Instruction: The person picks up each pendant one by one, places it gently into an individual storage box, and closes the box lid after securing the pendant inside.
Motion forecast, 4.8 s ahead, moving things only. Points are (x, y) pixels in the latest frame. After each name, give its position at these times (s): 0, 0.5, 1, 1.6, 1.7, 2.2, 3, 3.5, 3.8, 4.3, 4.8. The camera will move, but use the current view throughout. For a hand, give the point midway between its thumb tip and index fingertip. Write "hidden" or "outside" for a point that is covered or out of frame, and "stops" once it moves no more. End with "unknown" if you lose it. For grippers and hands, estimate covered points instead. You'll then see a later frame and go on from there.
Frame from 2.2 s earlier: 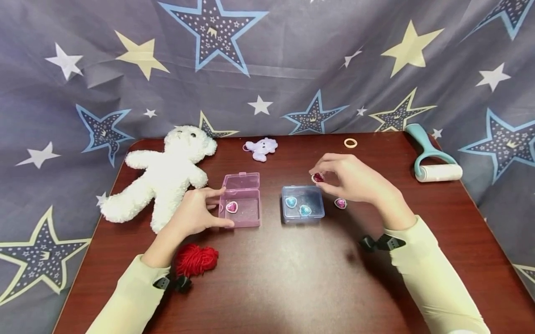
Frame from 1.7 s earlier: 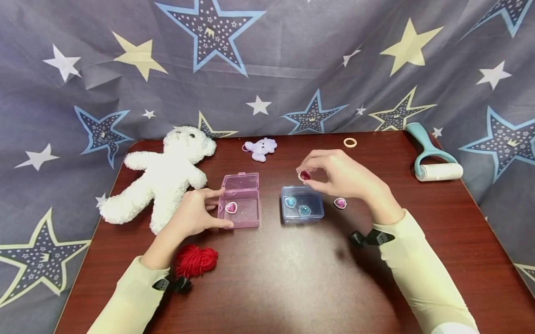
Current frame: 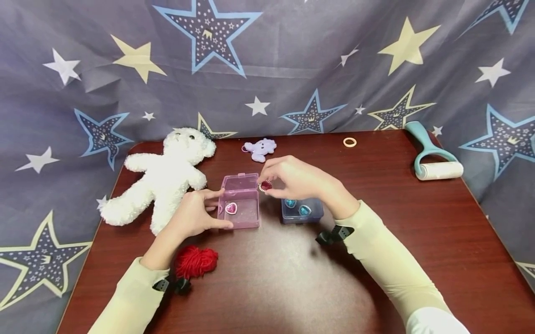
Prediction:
pink heart pendant: (265, 186) (259, 193) (252, 199) (245, 205) (244, 206) (242, 211) (240, 214) stops
right hand: (257, 188) (250, 196) (243, 202) (238, 209) (238, 210) (235, 214) (237, 217) stops

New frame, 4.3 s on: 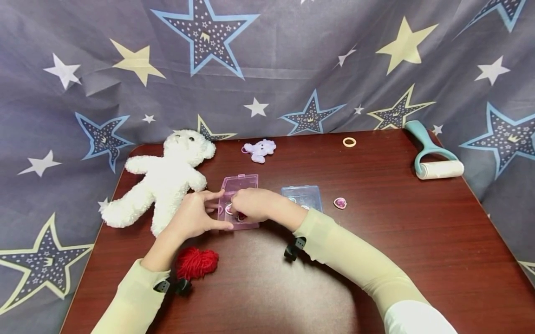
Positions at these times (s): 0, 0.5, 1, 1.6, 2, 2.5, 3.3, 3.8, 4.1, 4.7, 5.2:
pink heart pendant: (340, 202) (340, 202) (340, 202) (340, 202) (340, 202) (340, 202) (340, 202) (340, 202) (339, 203) (339, 203) (340, 188)
right hand: (238, 218) (240, 218) (239, 218) (236, 220) (235, 217) (242, 188) (310, 174) (325, 199) (329, 205) (331, 205) (331, 190)

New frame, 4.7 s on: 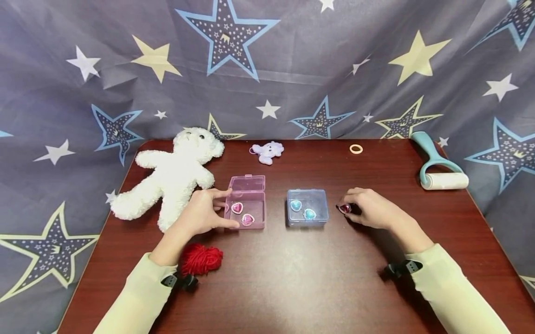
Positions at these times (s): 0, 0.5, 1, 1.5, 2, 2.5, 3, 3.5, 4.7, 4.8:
pink heart pendant: (344, 208) (346, 193) (337, 178) (308, 180) (284, 183) (265, 191) (253, 196) (250, 202) hidden hidden
right hand: (338, 209) (338, 194) (329, 180) (301, 184) (277, 186) (257, 194) (246, 200) (242, 207) stops

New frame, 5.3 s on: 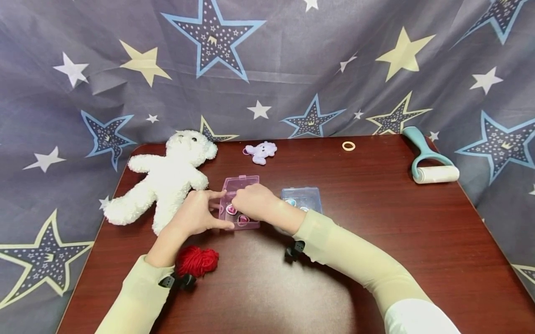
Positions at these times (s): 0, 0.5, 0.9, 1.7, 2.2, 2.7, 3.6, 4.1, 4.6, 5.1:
right hand: (237, 207) (236, 207) (236, 207) (236, 192) (250, 177) (246, 175) (236, 186) (240, 201) (238, 208) (236, 211)

